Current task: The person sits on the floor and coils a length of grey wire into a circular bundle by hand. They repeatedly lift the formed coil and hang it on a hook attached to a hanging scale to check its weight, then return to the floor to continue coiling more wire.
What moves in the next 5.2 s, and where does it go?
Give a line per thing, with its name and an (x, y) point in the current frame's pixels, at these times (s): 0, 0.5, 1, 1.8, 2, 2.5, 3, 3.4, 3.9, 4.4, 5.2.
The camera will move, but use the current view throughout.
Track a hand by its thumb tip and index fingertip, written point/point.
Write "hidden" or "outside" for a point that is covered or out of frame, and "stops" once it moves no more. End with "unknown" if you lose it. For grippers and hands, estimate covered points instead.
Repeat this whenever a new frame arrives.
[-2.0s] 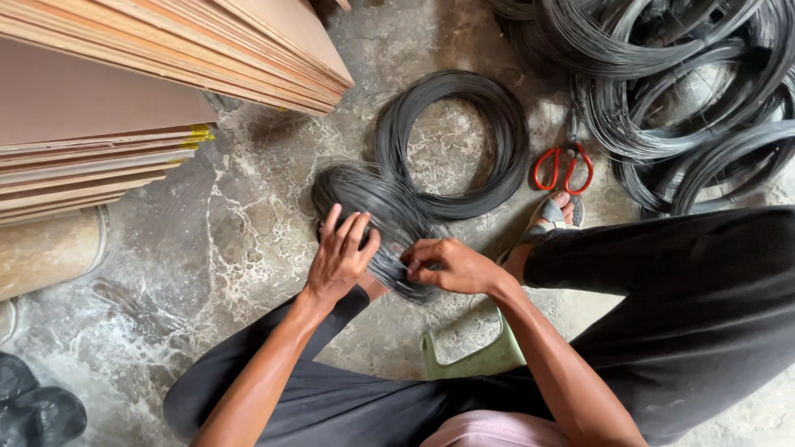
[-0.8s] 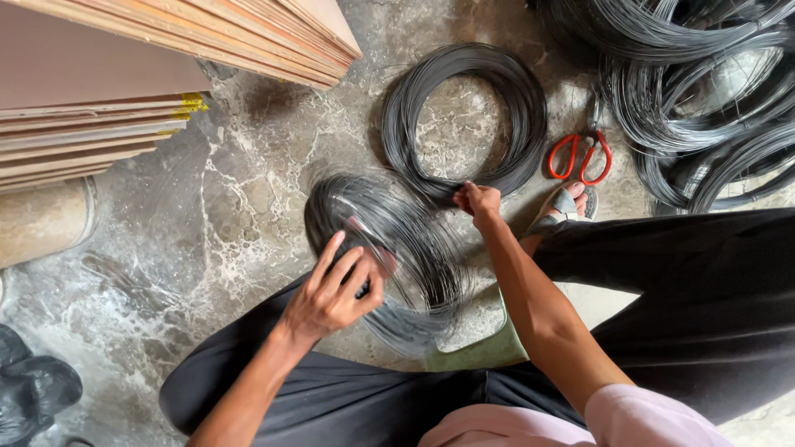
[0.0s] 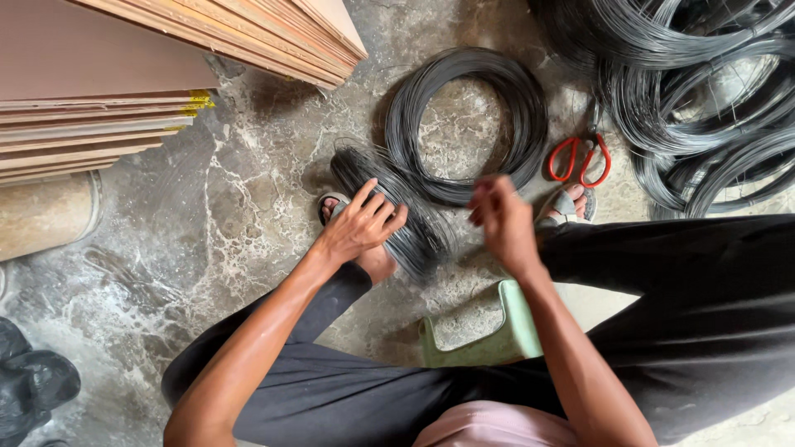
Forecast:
loose grey wire coil: (390, 214) (382, 210) (391, 216) (392, 221) (391, 225) (393, 227) (402, 224) (393, 217) (394, 219) (399, 230) (391, 220)
left hand: (392, 210)/(400, 208) (374, 208)/(402, 191) (382, 221)/(385, 216) (388, 232)/(388, 231) (384, 237)/(384, 237) (390, 232)/(390, 235) (391, 224)/(388, 222) (385, 226)/(384, 227) (383, 224)/(383, 224) (393, 238)/(410, 226) (388, 233)/(385, 231)
right hand: (478, 197)/(473, 188) (448, 240)/(426, 225) (511, 166)/(573, 135) (522, 146)/(545, 148) (534, 148)/(542, 151) (469, 185)/(471, 180) (413, 239)/(412, 235) (521, 140)/(556, 139) (525, 142)/(527, 138) (398, 271)/(401, 250) (538, 132)/(526, 147)

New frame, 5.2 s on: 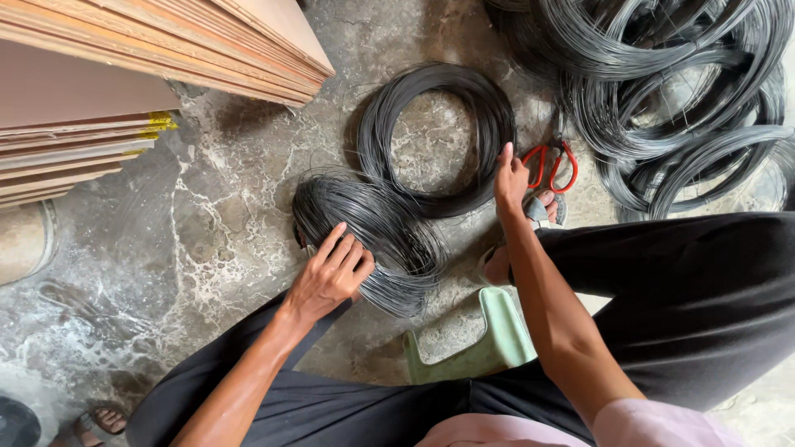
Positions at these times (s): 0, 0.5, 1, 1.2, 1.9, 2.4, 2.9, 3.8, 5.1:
left hand: (365, 256)/(362, 255) (369, 251)/(366, 252) (360, 252)/(369, 245) (366, 252)/(376, 241) (370, 248)/(370, 246) (372, 248)/(370, 246) (366, 249)/(374, 241) (367, 248)/(367, 237) (368, 263)/(368, 257)
right hand: (508, 144)/(498, 159) (406, 235)/(417, 191) (381, 294)/(379, 257) (381, 295)/(380, 268) (498, 153)/(526, 147) (441, 198)/(437, 204) (371, 286)/(375, 251) (370, 299)/(372, 242) (396, 270)/(385, 254)

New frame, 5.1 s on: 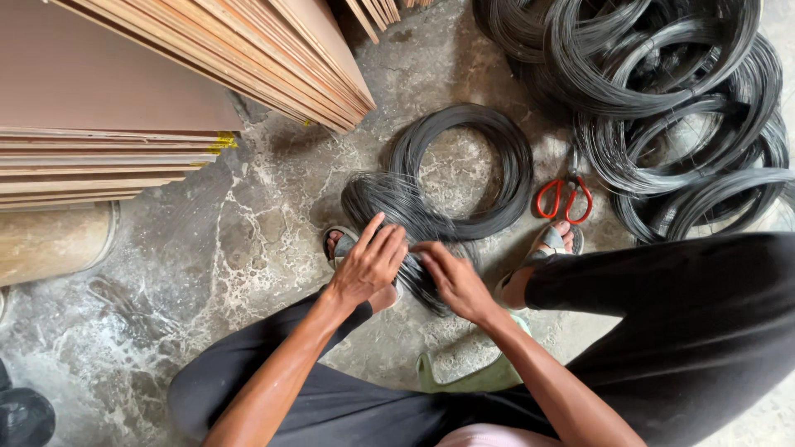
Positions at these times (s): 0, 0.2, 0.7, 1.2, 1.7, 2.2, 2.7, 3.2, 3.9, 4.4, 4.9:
left hand: (400, 247)/(400, 243) (395, 245)/(401, 235) (396, 261)/(389, 259) (391, 247)/(387, 248) (394, 242)/(392, 243) (379, 249)/(393, 238) (404, 259)/(403, 256) (398, 258)/(408, 252) (405, 256)/(401, 249) (407, 242)/(394, 239) (407, 238)/(412, 238)
right hand: (423, 257)/(414, 244) (412, 273)/(400, 253) (514, 197)/(548, 206) (508, 180)/(531, 176) (517, 180)/(522, 184) (394, 280)/(398, 251) (472, 188)/(520, 170) (431, 260)/(422, 251) (482, 177)/(491, 171) (425, 261)/(417, 255) (414, 270)/(409, 263)

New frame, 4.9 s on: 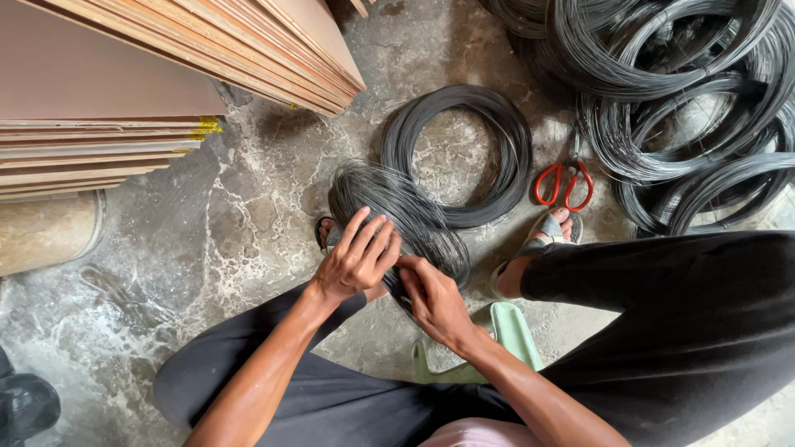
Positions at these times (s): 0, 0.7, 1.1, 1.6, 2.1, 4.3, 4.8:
loose grey wire coil: (399, 238) (376, 230) (387, 235) (388, 227) (380, 233) outside hidden
left hand: (392, 239)/(397, 239) (376, 236)/(382, 230) (377, 227)/(383, 225) (381, 220)/(388, 218) (381, 237)/(374, 232) unknown
right hand: (400, 272)/(395, 264) (427, 233)/(419, 229) (439, 207)/(481, 172) (497, 150)/(504, 149) (393, 264)/(380, 246) unknown

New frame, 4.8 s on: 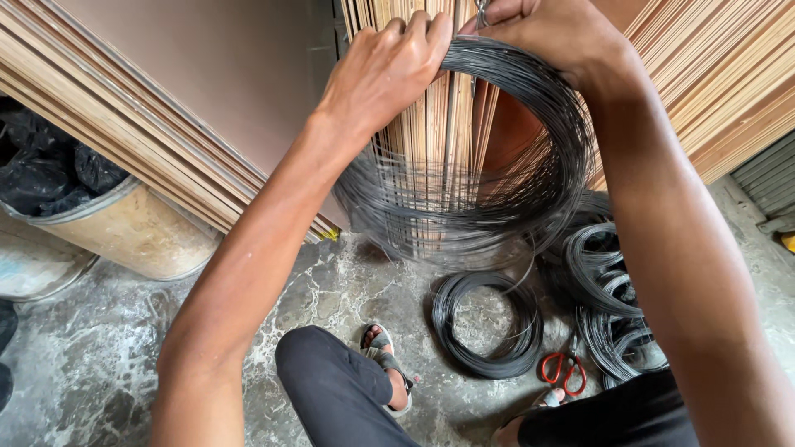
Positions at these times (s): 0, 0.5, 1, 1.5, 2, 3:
loose grey wire coil: (462, 151) (465, 156) (458, 157) (455, 161) (448, 153) (440, 147)
left hand: (430, 31)/(428, 36) (442, 46)/(443, 42) (436, 58)/(441, 53) (439, 82)/(448, 51) (434, 83)/(444, 30) (434, 107)/(419, 49)
right hand: (464, 43)/(465, 42) (463, 32)/(466, 45) (466, 24)/(480, 47) (472, 70)/(473, 62) (483, 90)/(500, 47) (473, 109)/(509, 44)

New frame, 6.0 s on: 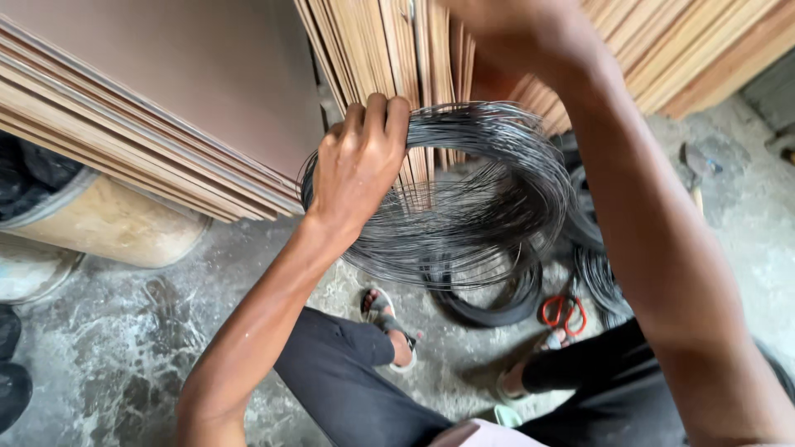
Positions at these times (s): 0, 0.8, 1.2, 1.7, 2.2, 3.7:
loose grey wire coil: (437, 194) (446, 277) (450, 273) stops
left hand: (376, 104)/(390, 126) (454, 249)/(447, 241) (452, 254)/(451, 257) (454, 258)/(453, 259) (446, 262)/(448, 261) (454, 260)/(450, 258)
right hand: (505, 54)/(468, 26) (489, 247)/(512, 224) (498, 257)/(497, 252) (487, 265)/(507, 251) (482, 256)/(477, 252) (463, 273)/(459, 272)

